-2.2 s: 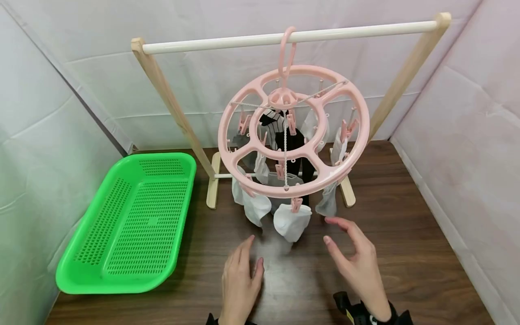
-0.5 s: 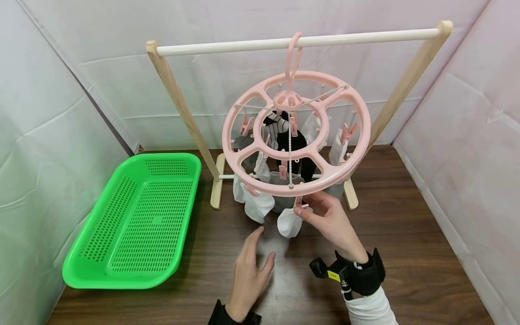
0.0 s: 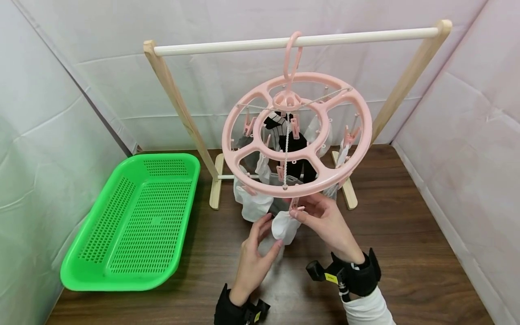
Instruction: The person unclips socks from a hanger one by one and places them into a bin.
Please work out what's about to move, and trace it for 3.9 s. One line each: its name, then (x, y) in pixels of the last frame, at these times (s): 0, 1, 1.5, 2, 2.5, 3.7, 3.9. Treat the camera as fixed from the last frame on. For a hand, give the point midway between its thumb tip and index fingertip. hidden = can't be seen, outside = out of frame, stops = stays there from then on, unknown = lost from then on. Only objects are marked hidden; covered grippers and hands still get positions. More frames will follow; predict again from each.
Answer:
white sock: (284, 227) (276, 238) (260, 241) (245, 246) (230, 240) (209, 232) (204, 229)
left hand: (278, 225) (266, 231) (250, 234) (236, 238) (223, 234) (201, 224) (197, 221)
right hand: (293, 203) (294, 202) (292, 202) (291, 213) (299, 225) (307, 244) (307, 245)

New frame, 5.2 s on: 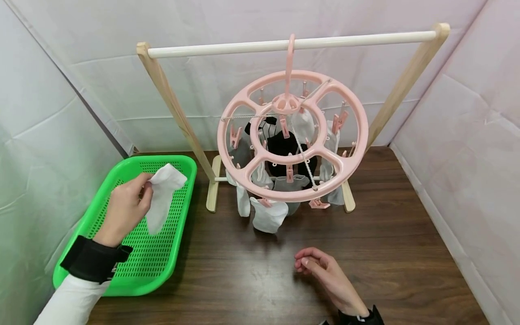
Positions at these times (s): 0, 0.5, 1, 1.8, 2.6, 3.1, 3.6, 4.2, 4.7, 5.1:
white sock: (162, 195) (151, 195) (129, 198) stops
white sock: (269, 216) (269, 216) (269, 216) (269, 216) (269, 216) (269, 216) (269, 216) (264, 220) (267, 227) (270, 233)
left hand: (159, 181) (155, 181) (158, 179) (174, 177) (196, 185) (220, 193) (243, 202) (262, 206) (266, 216) (266, 225)
right hand: (299, 253) (297, 252) (293, 254) (284, 240) (286, 207) (275, 201) (266, 198) (263, 200) stops

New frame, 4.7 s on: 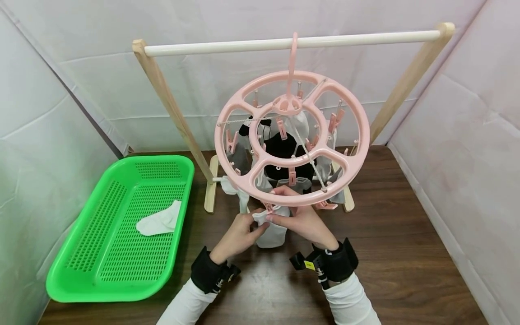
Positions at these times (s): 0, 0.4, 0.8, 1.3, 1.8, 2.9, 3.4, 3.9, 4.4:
white sock: (272, 230) (276, 236) (275, 236) (270, 240) (265, 242) (245, 229) (238, 224) (222, 219) (203, 215)
left hand: (272, 220) (273, 229) (271, 230) (266, 235) (262, 237) (243, 227) (235, 221) (220, 214) (203, 207)
right hand: (269, 206) (271, 206) (275, 202) (275, 204) (277, 202) (285, 219) (288, 229) (292, 233) (296, 235)

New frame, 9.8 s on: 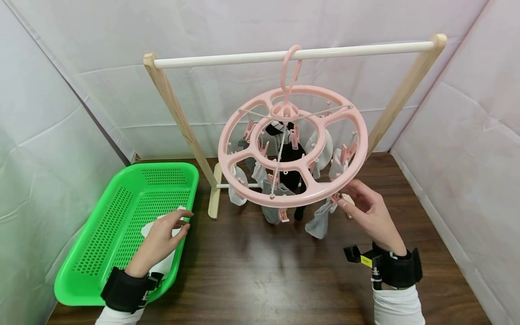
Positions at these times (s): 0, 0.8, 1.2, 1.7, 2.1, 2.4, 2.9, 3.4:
gray sock: (319, 221) (307, 226) (300, 228) (291, 231) (286, 232) (286, 235) (282, 234) (277, 242)
left hand: (198, 219) (209, 216) (221, 215) (247, 217) (268, 223) (277, 226) (277, 232) (264, 235)
right hand: (337, 190) (326, 195) (317, 197) (308, 200) (303, 200) (300, 202) (297, 203) (302, 201)

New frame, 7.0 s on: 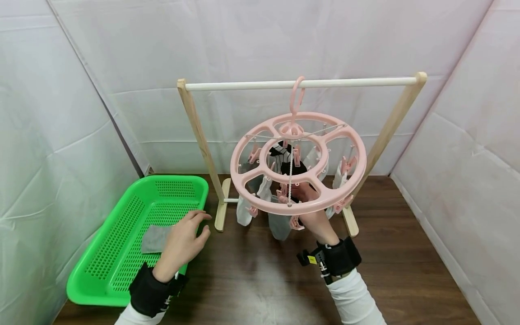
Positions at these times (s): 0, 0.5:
left hand: (214, 220) (231, 223)

